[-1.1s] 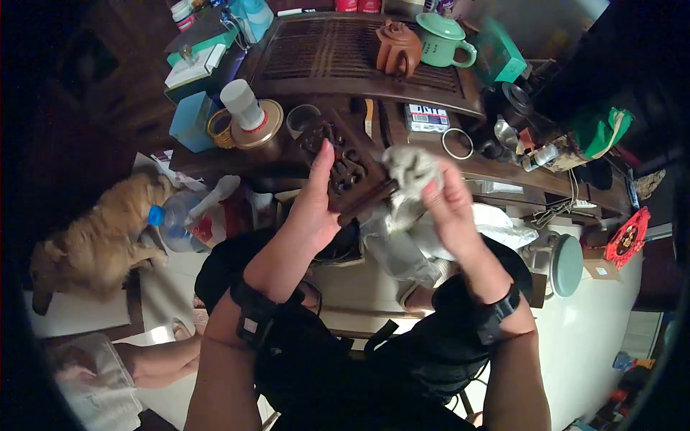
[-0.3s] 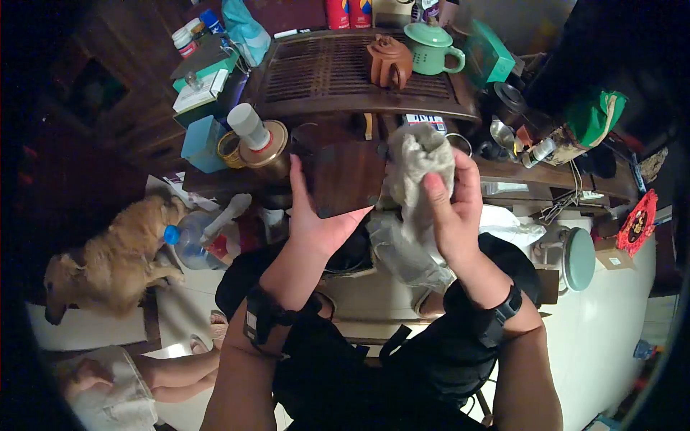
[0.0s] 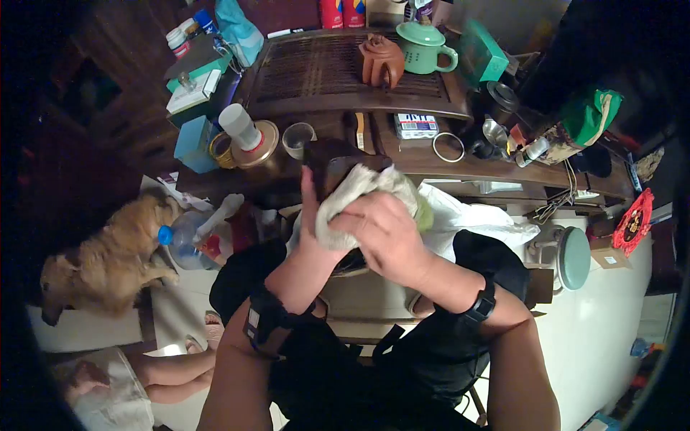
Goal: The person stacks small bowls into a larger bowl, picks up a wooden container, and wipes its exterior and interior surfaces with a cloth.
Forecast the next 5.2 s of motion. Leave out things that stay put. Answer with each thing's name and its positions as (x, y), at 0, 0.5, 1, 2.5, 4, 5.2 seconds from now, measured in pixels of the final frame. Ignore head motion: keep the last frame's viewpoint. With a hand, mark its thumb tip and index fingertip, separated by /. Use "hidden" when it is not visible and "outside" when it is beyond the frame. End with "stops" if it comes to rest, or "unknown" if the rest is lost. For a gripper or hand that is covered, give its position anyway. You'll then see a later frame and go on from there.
carved dark wooden container: (343, 167) (343, 182) (369, 198) (384, 256) (361, 201) (364, 186)
off-white cloth: (361, 197) (391, 189) (429, 179) (420, 201) (417, 188) (415, 192)
left hand: (301, 170)/(356, 157) (304, 159)/(368, 156) (374, 208)/(351, 168) (378, 283)/(394, 213) (366, 193)/(346, 170) (385, 198)/(338, 165)
right hand: (360, 235)/(342, 222) (409, 209)/(394, 190) (438, 155)/(439, 141) (409, 196)/(431, 190) (405, 190)/(411, 180) (403, 190)/(409, 176)

